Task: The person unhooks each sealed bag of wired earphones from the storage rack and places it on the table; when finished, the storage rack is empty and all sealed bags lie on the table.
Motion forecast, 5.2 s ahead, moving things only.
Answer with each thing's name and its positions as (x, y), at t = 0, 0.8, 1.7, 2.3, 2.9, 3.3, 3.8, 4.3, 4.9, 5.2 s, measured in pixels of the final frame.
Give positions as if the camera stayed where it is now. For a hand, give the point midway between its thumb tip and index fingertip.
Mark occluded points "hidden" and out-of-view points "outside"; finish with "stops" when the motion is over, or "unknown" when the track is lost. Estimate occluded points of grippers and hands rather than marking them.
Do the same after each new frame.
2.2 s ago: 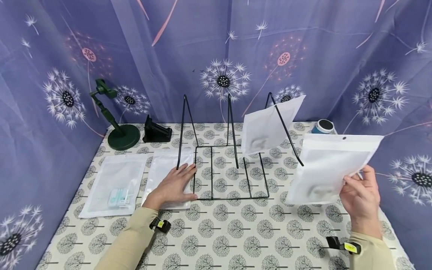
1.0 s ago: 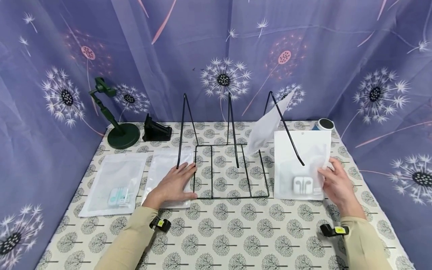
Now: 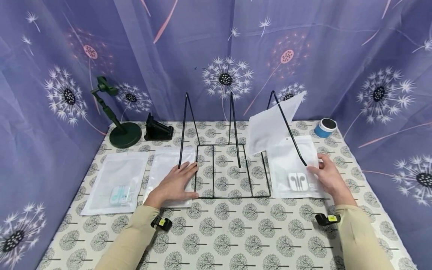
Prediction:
right hand: (311, 162) (311, 162) (312, 163) (312, 161) (311, 152) (310, 143) (305, 135) (299, 129) (292, 122) (288, 121)

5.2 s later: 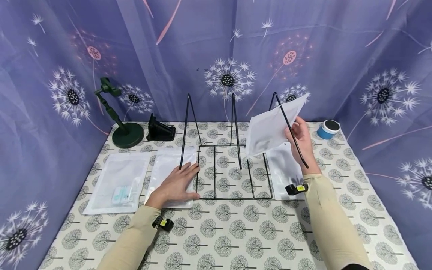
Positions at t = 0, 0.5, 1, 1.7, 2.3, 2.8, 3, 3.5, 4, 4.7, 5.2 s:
white sealed bag of earphones: (273, 127) (272, 128) (273, 129) (275, 133) (277, 138) (279, 143) (280, 144) (282, 148) (284, 153) (286, 162) (288, 167)
right hand: (290, 122) (289, 125) (291, 128) (293, 133) (296, 138) (298, 142) (299, 144) (301, 147) (303, 150) (309, 157) (309, 161)

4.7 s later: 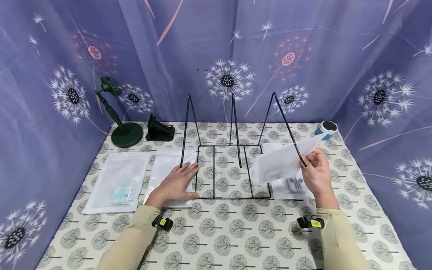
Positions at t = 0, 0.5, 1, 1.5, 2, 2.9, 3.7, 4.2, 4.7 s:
white sealed bag of earphones: (285, 161) (287, 167) (288, 171) (290, 176) (293, 178) (300, 181) (316, 176) (330, 174) (342, 169)
right hand: (307, 157) (307, 160) (309, 164) (313, 168) (313, 171) (319, 173) (336, 171) (350, 170) (361, 167)

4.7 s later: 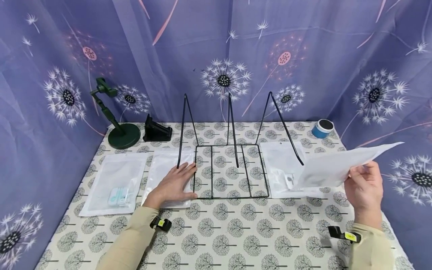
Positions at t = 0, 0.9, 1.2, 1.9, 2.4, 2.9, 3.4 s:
white sealed bag of earphones: (339, 167) (355, 169) (358, 170) (352, 166) (338, 165) (334, 170) (332, 171)
right hand: (357, 165) (374, 170) (379, 171) (373, 167) (358, 165) (361, 166) (361, 170)

